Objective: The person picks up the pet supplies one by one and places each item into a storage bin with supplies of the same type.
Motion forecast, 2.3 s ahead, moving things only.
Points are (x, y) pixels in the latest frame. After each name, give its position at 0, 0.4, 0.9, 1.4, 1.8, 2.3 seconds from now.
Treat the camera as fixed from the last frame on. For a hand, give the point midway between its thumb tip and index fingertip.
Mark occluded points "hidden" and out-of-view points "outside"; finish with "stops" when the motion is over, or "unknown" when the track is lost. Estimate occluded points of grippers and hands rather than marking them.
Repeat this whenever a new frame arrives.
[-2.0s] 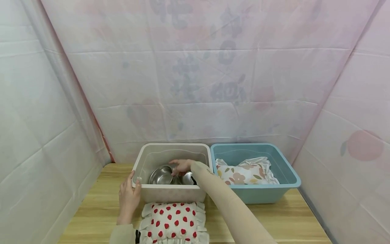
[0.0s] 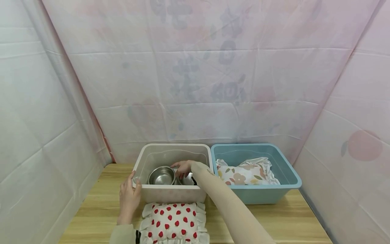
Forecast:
right hand: (176, 173) (174, 174) (174, 173) (170, 167) (171, 161) (175, 142)

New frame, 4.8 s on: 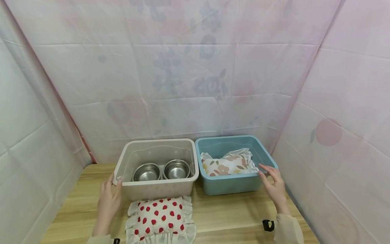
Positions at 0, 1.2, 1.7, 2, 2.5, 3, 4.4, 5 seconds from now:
left hand: (117, 179) (129, 210) (143, 216) (145, 215) (147, 215) (149, 214) (153, 217) (155, 220)
right hand: (266, 171) (273, 169) stops

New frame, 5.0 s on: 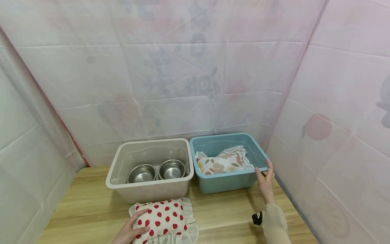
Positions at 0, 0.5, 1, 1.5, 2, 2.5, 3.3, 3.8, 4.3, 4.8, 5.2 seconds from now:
strawberry-print ruffled pillow: (161, 218) (162, 217) (163, 215) (165, 215) (168, 214) (171, 214) (177, 211) (181, 210) (185, 209) (188, 208) (192, 208)
left hand: (152, 221) (152, 220) (154, 218) (156, 219) (158, 217) (162, 217) (168, 213) (172, 211) (176, 210) (178, 209) (182, 209)

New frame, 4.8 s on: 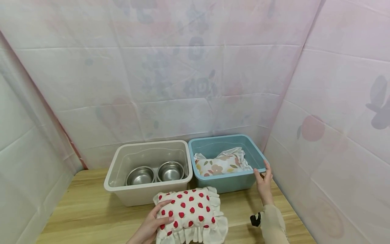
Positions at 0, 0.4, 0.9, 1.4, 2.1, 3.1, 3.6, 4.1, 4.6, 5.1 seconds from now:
strawberry-print ruffled pillow: (187, 209) (191, 209) (197, 207) (201, 204) (206, 201) (214, 200) (220, 199) (224, 196) (227, 193) (219, 185)
left hand: (177, 210) (181, 210) (186, 208) (190, 205) (194, 202) (203, 200) (208, 199) (212, 196) (215, 192) (207, 185)

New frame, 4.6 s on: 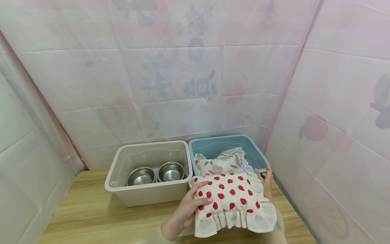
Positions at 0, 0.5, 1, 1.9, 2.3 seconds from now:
strawberry-print ruffled pillow: (227, 193) (219, 185) (215, 179) (213, 170) (213, 169)
left hand: (215, 192) (207, 185) (203, 180) (202, 170) (202, 170)

